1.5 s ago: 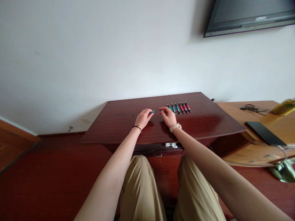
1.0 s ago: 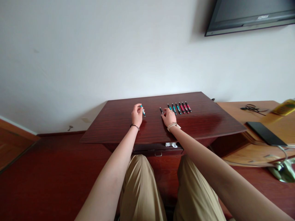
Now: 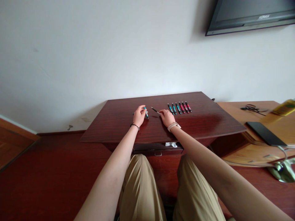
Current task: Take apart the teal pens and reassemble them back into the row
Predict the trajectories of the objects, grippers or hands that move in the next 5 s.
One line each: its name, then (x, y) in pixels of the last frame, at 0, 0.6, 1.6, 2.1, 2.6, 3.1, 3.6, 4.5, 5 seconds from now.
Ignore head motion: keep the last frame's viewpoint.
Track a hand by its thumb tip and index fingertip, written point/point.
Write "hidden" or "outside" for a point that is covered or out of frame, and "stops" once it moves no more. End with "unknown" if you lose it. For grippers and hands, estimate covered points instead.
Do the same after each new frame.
teal pen barrel with black grip: (147, 113) (149, 114) (154, 114) (154, 115) (156, 115) (154, 116) (154, 116) (158, 115) (158, 116)
black pen top with inner tube: (155, 110) (153, 113) (167, 110) (168, 112) stops
left hand: (146, 110)/(146, 108) (150, 110)/(149, 111) (154, 116)/(155, 116) stops
right hand: (161, 114)/(160, 112) (158, 116)/(157, 116) (160, 112)/(160, 112) (159, 111)/(158, 113) (159, 111)/(156, 114) (160, 109)/(156, 115) (160, 109)/(156, 117) (163, 108)/(156, 116) (171, 105)/(161, 115)

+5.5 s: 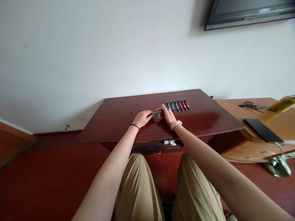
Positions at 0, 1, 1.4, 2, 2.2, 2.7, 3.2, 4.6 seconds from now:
black pen top with inner tube: (166, 110) (161, 111) (158, 109) (158, 111) (158, 112) (158, 110) (158, 112) (160, 108)
left hand: (153, 115)/(154, 115) (151, 114)/(152, 114) (149, 113)/(150, 113) (149, 113)/(151, 114) (149, 114)/(151, 114) (149, 113)/(151, 114) (149, 113)/(151, 114) (149, 110)/(148, 113)
right hand: (165, 104)/(156, 111) (158, 108)/(157, 109) (159, 108)/(160, 110) (159, 108)/(161, 115) (159, 108)/(162, 118) (159, 108)/(160, 111) (159, 107)/(163, 117) (161, 106)/(161, 112)

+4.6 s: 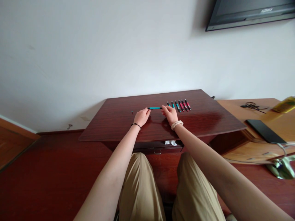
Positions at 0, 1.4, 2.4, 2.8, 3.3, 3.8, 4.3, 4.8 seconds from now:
small metal pen tip: (132, 112) (132, 112) (132, 112) (132, 112) (132, 112) (132, 112) (137, 112) (142, 112)
left hand: (150, 110)/(149, 113) (149, 113)/(148, 116) (133, 110)/(131, 108) (133, 113)/(137, 112) (136, 113)/(139, 112) (125, 111)/(125, 107) (134, 113)/(138, 111) (140, 112)/(143, 112)

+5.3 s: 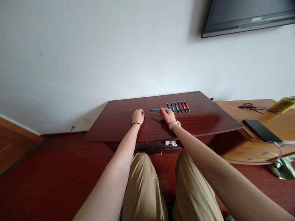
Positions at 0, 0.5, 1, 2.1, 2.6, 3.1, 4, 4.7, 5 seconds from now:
right hand: (161, 108)/(160, 114) (161, 108)/(160, 114) (160, 109)/(160, 113) (156, 113)/(154, 113) (156, 115)/(154, 113) (156, 115)/(155, 114) (157, 115)/(157, 114) (158, 113)/(158, 115) (158, 112)/(158, 115)

